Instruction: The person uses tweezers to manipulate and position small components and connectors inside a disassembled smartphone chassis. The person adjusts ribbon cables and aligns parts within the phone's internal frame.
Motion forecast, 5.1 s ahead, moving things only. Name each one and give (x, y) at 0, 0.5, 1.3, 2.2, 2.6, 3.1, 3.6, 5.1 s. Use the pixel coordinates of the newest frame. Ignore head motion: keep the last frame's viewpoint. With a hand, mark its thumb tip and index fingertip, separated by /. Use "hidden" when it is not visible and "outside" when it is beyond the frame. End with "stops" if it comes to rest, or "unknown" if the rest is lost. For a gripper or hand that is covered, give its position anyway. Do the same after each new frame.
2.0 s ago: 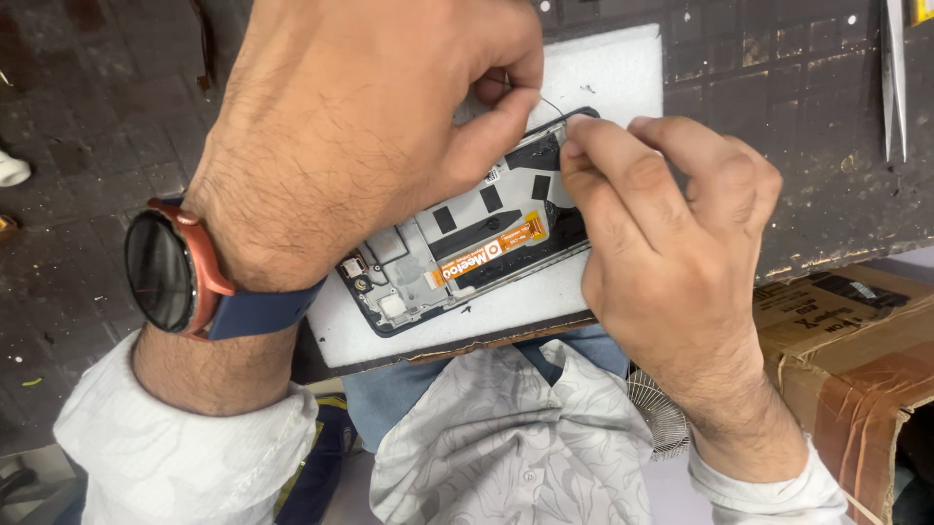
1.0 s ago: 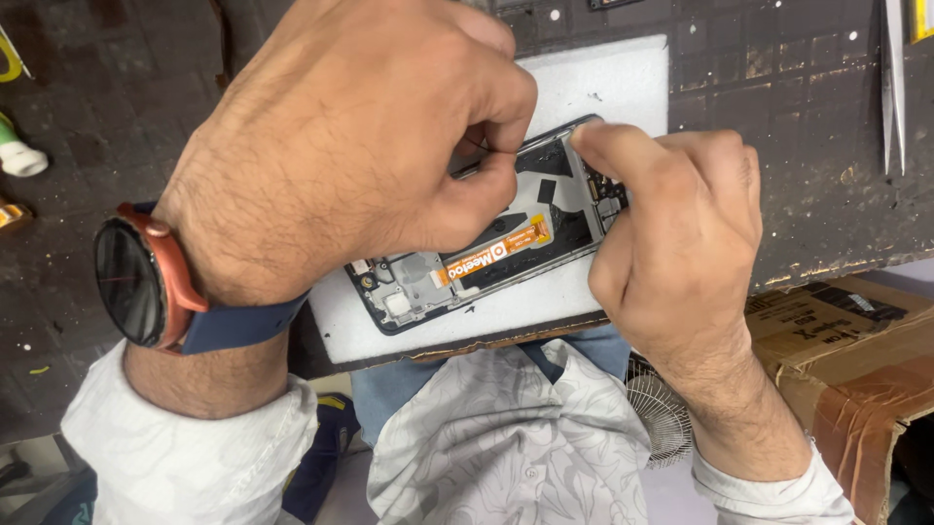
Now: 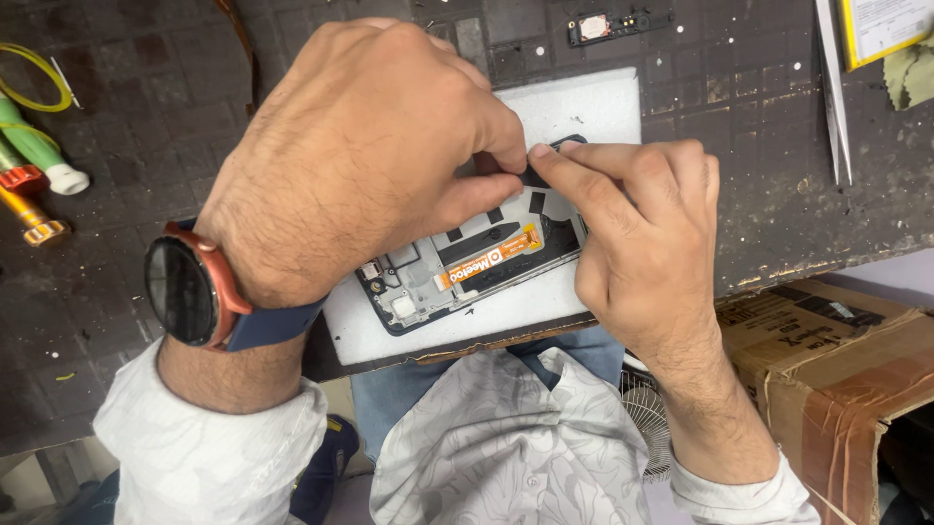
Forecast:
metal tweezers: (832, 80) (832, 80) (842, 88) (725, 112) (716, 109) (717, 131) stops
left hand: (505, 185)/(507, 154) (506, 176)/(522, 156) (503, 169)/(514, 154) (505, 176)/(512, 159) (504, 174)/(511, 157) (506, 179)/(522, 149) (517, 165)/(510, 135) (529, 155)/(513, 138)
right hand: (601, 208)/(544, 153) (624, 210)/(617, 138) (863, 169)/(861, 145) (619, 125)/(657, 105) (619, 125)/(655, 105) (594, 136)/(648, 116) (605, 128)/(652, 109) (599, 139)/(635, 120)

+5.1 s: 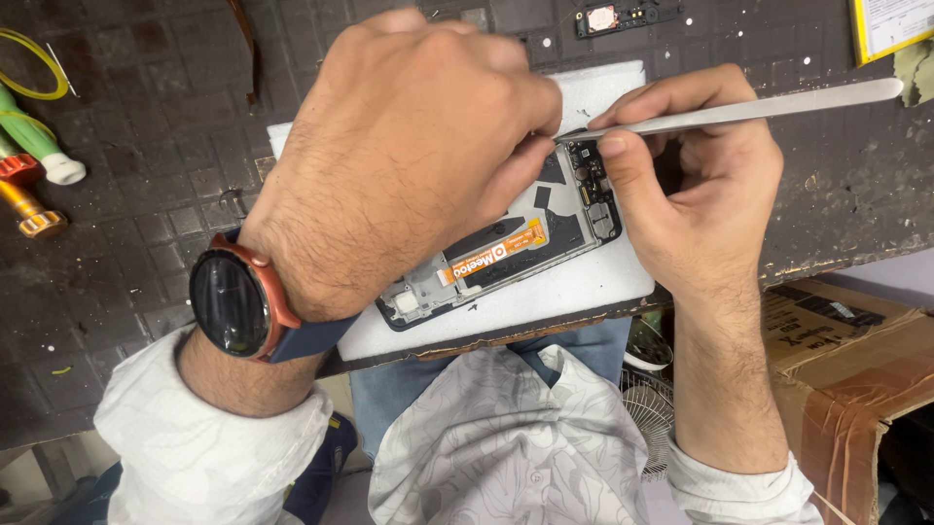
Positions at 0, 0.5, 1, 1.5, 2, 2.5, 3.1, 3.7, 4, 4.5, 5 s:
metal tweezers: (730, 114) (740, 109) (741, 112) (740, 122) (718, 124) (725, 117) (678, 120) (680, 104) (665, 110) (676, 109) (731, 85)
left hand: (537, 144)/(521, 127) (534, 151)/(527, 140) (534, 146)/(526, 132) (531, 151)/(520, 137) (515, 161)/(508, 146) (505, 174)/(509, 146) (512, 174)/(499, 152) (490, 171)/(510, 140) (492, 173)/(502, 136) (495, 180)/(499, 140) (491, 179)/(511, 143)
right hand: (607, 129)/(644, 109) (617, 123)/(650, 108) (617, 127)/(649, 112) (610, 134)/(641, 124) (597, 140)/(615, 137) (596, 133)/(609, 130) (569, 148)/(579, 131) (569, 141)/(577, 142) (551, 144)/(566, 145) (570, 142)/(573, 145) (598, 120)/(609, 129)

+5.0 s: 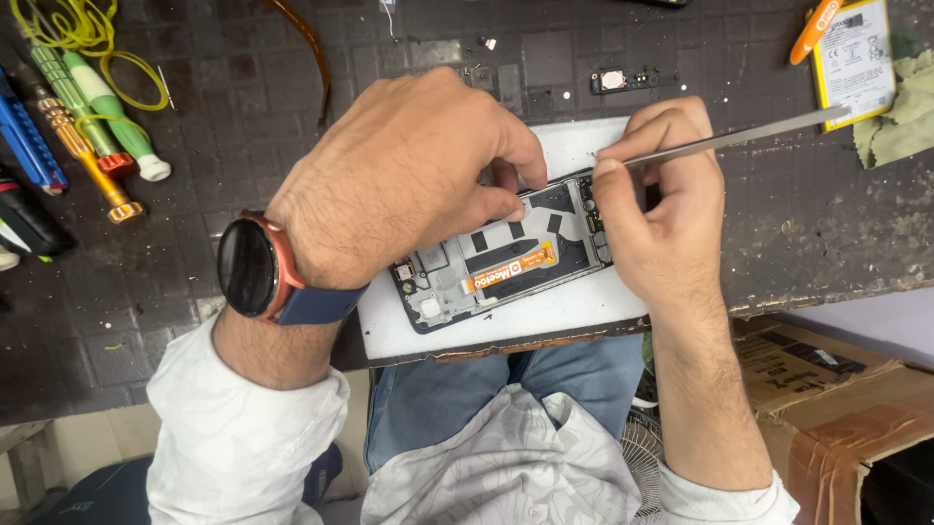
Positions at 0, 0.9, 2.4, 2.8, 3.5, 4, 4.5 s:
metal tweezers: (715, 143) (735, 156) (729, 140) (713, 134) stops
left hand: (515, 206)/(532, 178) (525, 211)/(561, 180) (555, 197)/(548, 172) (557, 195)/(549, 174) (559, 198)/(562, 175) stops
right hand: (605, 165)/(614, 172) (651, 157)/(620, 159) (651, 165)/(662, 149) (631, 168)/(641, 148) (626, 167)/(637, 149) stops

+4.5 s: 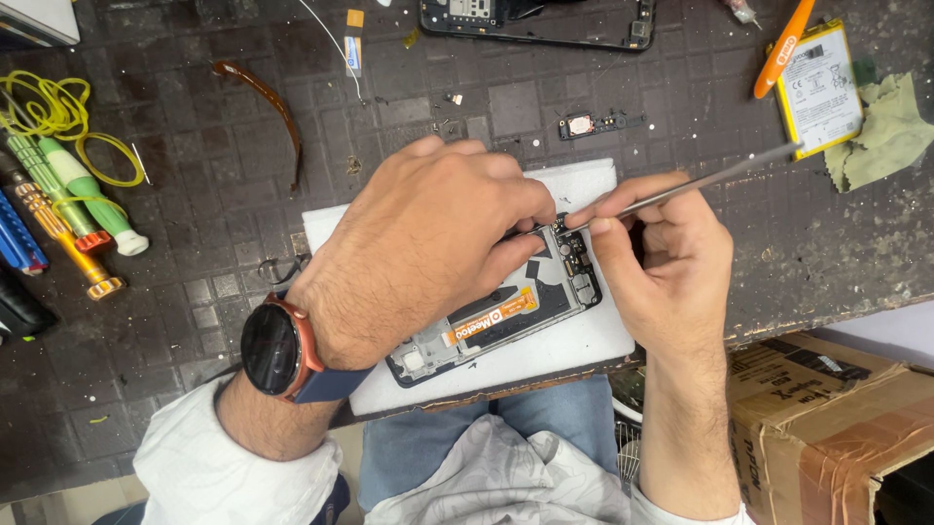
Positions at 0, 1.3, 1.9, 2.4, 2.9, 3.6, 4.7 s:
right hand: (598, 216)/(610, 200) (588, 214)/(610, 198) (591, 209)/(611, 199) (589, 208)/(607, 204) (590, 207)/(609, 200) (581, 217)/(604, 207) (581, 203)/(600, 196)

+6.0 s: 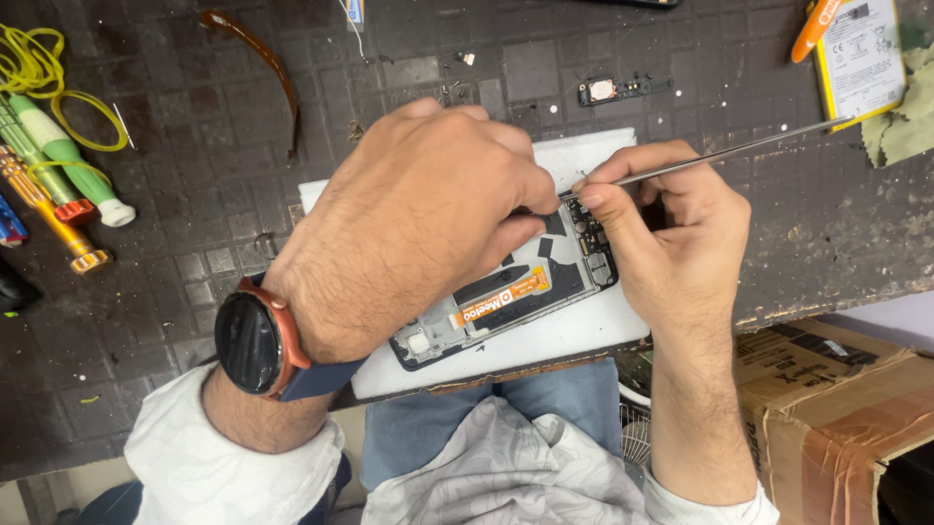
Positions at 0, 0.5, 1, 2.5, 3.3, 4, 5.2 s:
disassembled smartphone chassis: (501, 283) (501, 283) (496, 287) (471, 192) (472, 271) (510, 271) (525, 267)
metal tweezers: (706, 159) (702, 164) (792, 154) (808, 162) (800, 176) (794, 124) (823, 162)
thin black antenna cable: hidden hidden hidden (457, 306) (524, 320) (557, 324) (569, 313)
left hand: (535, 237)/(542, 211) (532, 229)/(522, 209) (513, 216)/(507, 206) (403, 161)/(375, 5) (456, 326)/(325, 258) (443, 333)/(382, 278) (390, 313)/(377, 306)
right hand: (583, 184)/(603, 177) (581, 186)/(600, 182) (761, 157)/(712, 182) (826, 180)/(741, 206) (832, 187)/(748, 199) (778, 160)/(709, 178) (837, 178)/(766, 169)

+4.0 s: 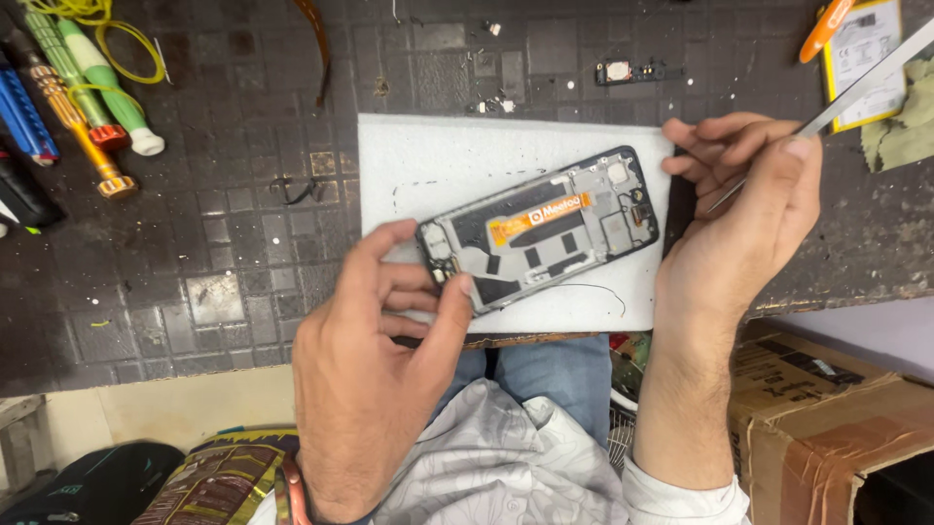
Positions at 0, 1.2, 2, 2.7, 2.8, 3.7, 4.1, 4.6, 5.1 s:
disassembled smartphone chassis: (537, 230) (552, 228) (552, 228) (557, 221) stops
metal tweezers: (825, 117) (847, 157) (717, 333) (633, 328) (632, 329) (667, 349) (633, 346) (629, 348) (625, 354)
left hand: (466, 284)/(410, 226) (413, 263)/(399, 257) (486, 303)/(445, 218) (487, 306)/(483, 225) (489, 306)/(482, 225) (494, 310)/(482, 228) (496, 310)/(487, 231) (497, 312)/(485, 237) (498, 311)/(487, 240)
right hand: (805, 150)/(734, 164) (860, 172)/(790, 161) (647, 308)/(660, 302) (568, 312)/(584, 300) (566, 312)/(582, 300) (593, 317)/(608, 308) (567, 320)/(590, 309) (563, 321)/(586, 311) (555, 318)/(581, 313)

